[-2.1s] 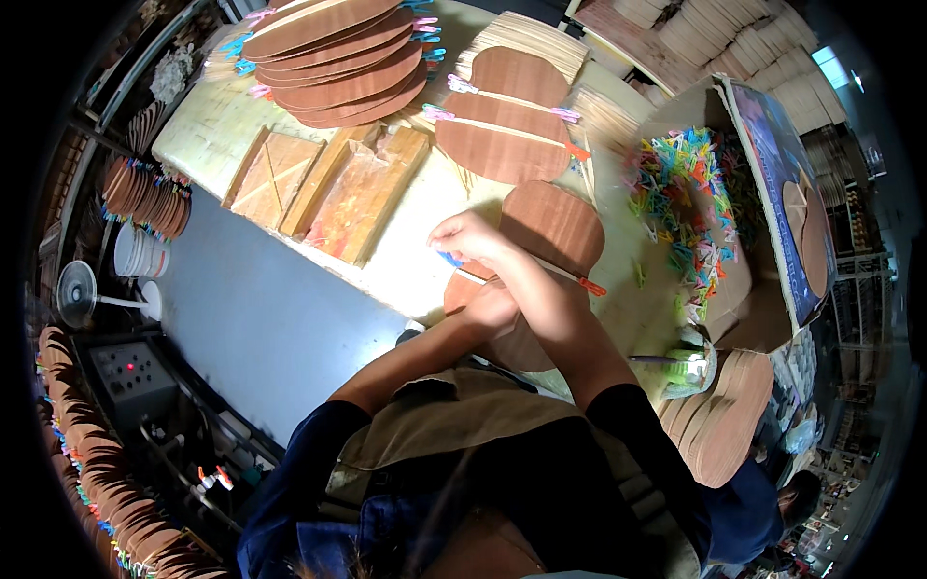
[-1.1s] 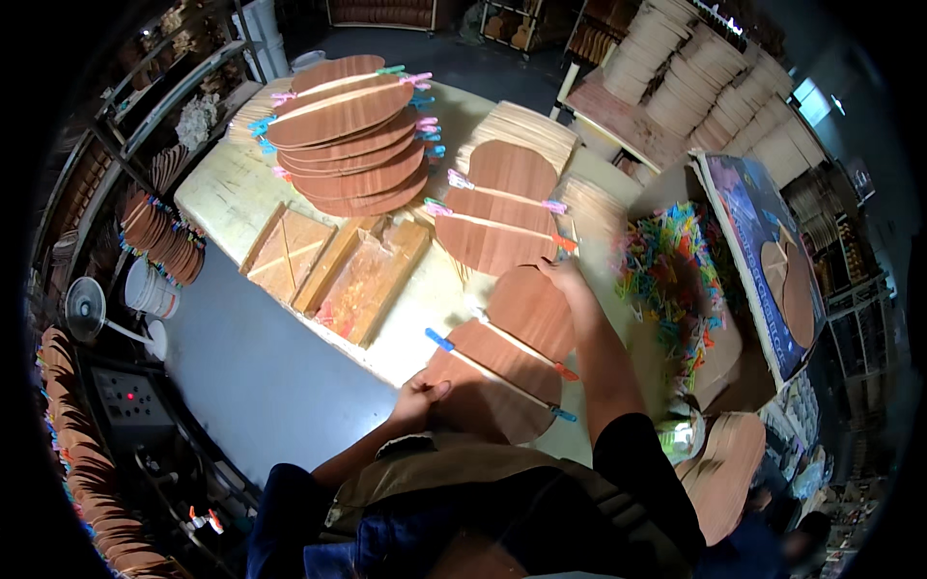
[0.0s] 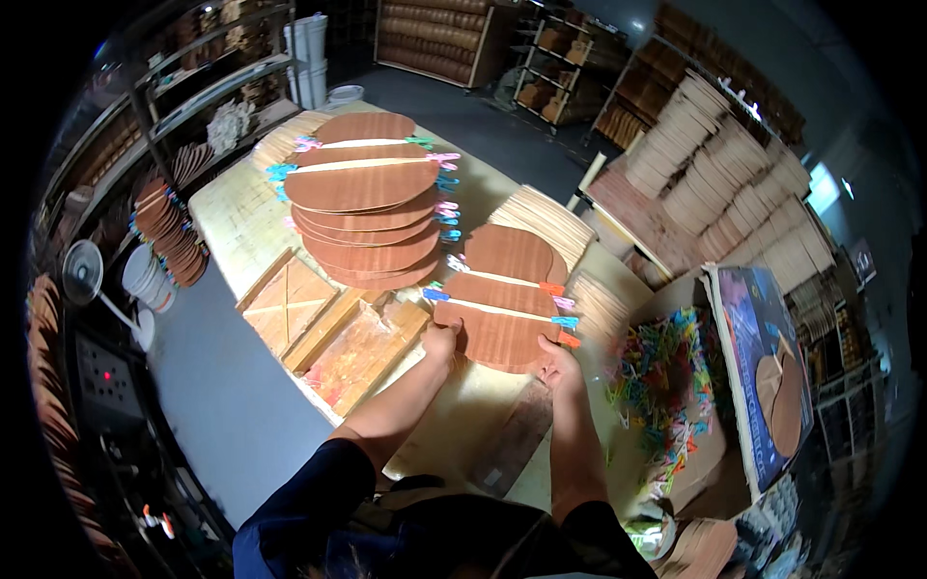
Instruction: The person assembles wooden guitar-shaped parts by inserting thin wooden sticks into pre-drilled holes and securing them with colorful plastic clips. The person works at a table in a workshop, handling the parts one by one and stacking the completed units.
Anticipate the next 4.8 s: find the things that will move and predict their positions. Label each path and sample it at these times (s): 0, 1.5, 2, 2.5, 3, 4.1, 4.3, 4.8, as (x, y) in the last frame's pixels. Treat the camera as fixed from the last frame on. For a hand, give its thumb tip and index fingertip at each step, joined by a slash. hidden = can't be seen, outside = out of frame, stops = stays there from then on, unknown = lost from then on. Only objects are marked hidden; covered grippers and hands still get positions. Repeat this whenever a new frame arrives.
guitar-shaped wooden panel with braces and clips: (500, 301) (351, 120) (360, 146) (385, 163) (393, 191) (371, 149) stops
stack of clipped guitar-shaped wooden panels: (365, 203) (365, 203) (365, 203) (403, 226) (416, 229) (398, 207) stops
blue plastic clip: (435, 295) (261, 146) (278, 198) (278, 198) (278, 198) hidden hidden hidden
left hand: (454, 321)/(443, 317) (345, 217)/(337, 120) (341, 229)/(360, 162) (359, 263)/(385, 186) (356, 271)/(386, 220) (329, 223)/(363, 162) (329, 221)/(359, 161) (336, 214)/(366, 157)
right hand: (540, 339)/(540, 336) (433, 138)/(431, 133) (444, 228)/(434, 235) (418, 240)/(421, 234) (422, 292)/(429, 279) (414, 260)/(412, 262) (393, 255)/(392, 251) (411, 277)/(408, 277)

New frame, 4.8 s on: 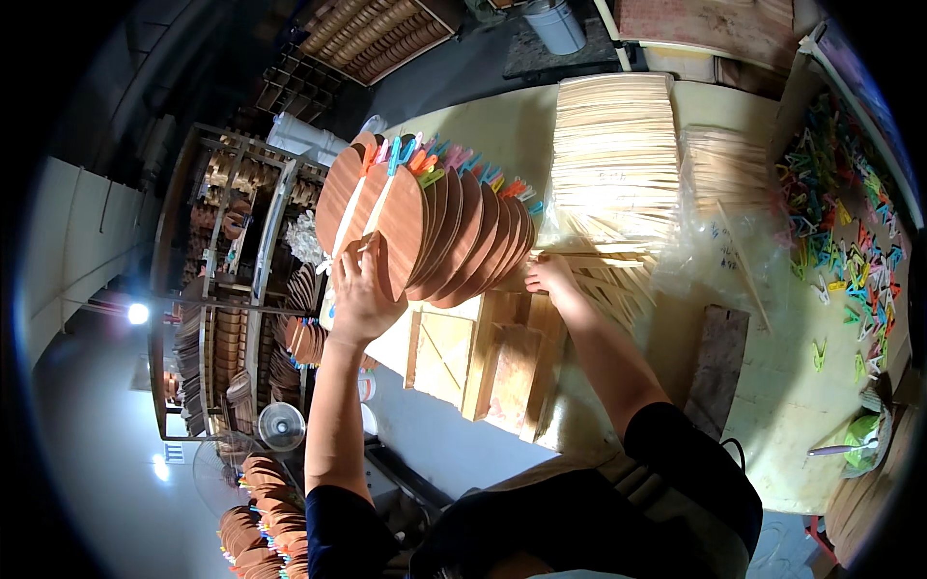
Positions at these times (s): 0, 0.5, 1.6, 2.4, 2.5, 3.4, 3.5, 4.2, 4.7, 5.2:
guitar-shaped wooden panel with braces and clips: (371, 214) (362, 211) (367, 205) (367, 199) (364, 197) (333, 254) (303, 278) (257, 399) (262, 367) (295, 320)
stack of clipped guitar-shaped wooden panels: (442, 232) (434, 226) (430, 226) (436, 224) (433, 221) (366, 245) (330, 268) (274, 391) (276, 357) (309, 316)
blue plastic clip: hidden hidden hidden hidden hidden (294, 357) (271, 379) (242, 451) (248, 403) (275, 345)
left hand: (399, 292)/(373, 233) (385, 285)/(359, 229) (403, 281)/(361, 209) (390, 274)/(362, 201) (388, 271)/(361, 200) (356, 354)/(304, 299) (324, 380)/(274, 331) (261, 436)/(236, 402) (265, 383)/(245, 357) (293, 338)/(283, 320)
right hand: (528, 259)/(527, 259) (502, 261)/(503, 255) (479, 241)/(481, 248) (509, 259)/(510, 259) (509, 256)/(506, 251) (454, 264)/(450, 253) (416, 288)/(412, 277) (312, 381)/(312, 380) (307, 346)/(307, 348) (344, 298)/(346, 300)

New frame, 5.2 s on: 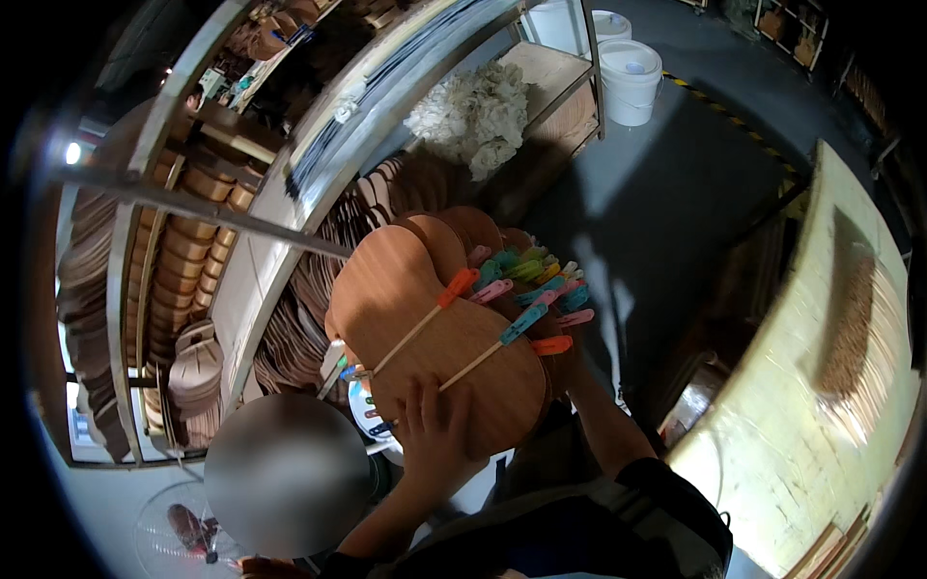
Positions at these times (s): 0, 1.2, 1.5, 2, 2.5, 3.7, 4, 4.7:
guitar-shaped wooden panel with braces and clips: (439, 342) (454, 245) (460, 237) (464, 238) (446, 232) stops
stack of clipped guitar-shaped wooden panels: (471, 330) (477, 229) (486, 226) (501, 225) (504, 236) (496, 224) (493, 236) (492, 237)
blue plastic clip: (381, 427) (418, 286) (426, 276) (437, 274) stops
left hand: (480, 444)/(464, 389) (483, 312)/(468, 270) (486, 300)/(467, 259) (491, 300)/(471, 254) (494, 335)/(452, 312) (455, 293)/(480, 288) (459, 289)/(480, 286) (444, 295)/(460, 293)
right hand: (562, 315)/(548, 310) (549, 275)/(534, 269) (558, 280)/(543, 272) (552, 257)/(533, 250) (546, 246)/(527, 243) (524, 242)/(529, 237) (572, 273)/(567, 278) (550, 261)/(544, 261)

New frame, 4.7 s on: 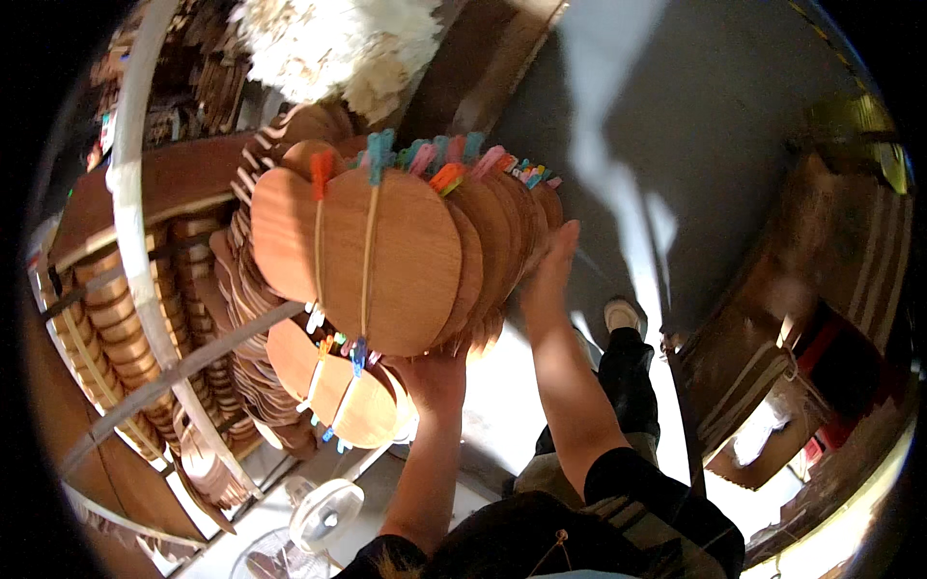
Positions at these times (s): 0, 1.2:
stack of clipped guitar-shaped wooden panels: (427, 253) (387, 336)
left hand: (383, 357)/(419, 311) (510, 480)/(516, 479)
right hand: (555, 216)/(546, 206) (626, 516)/(638, 504)

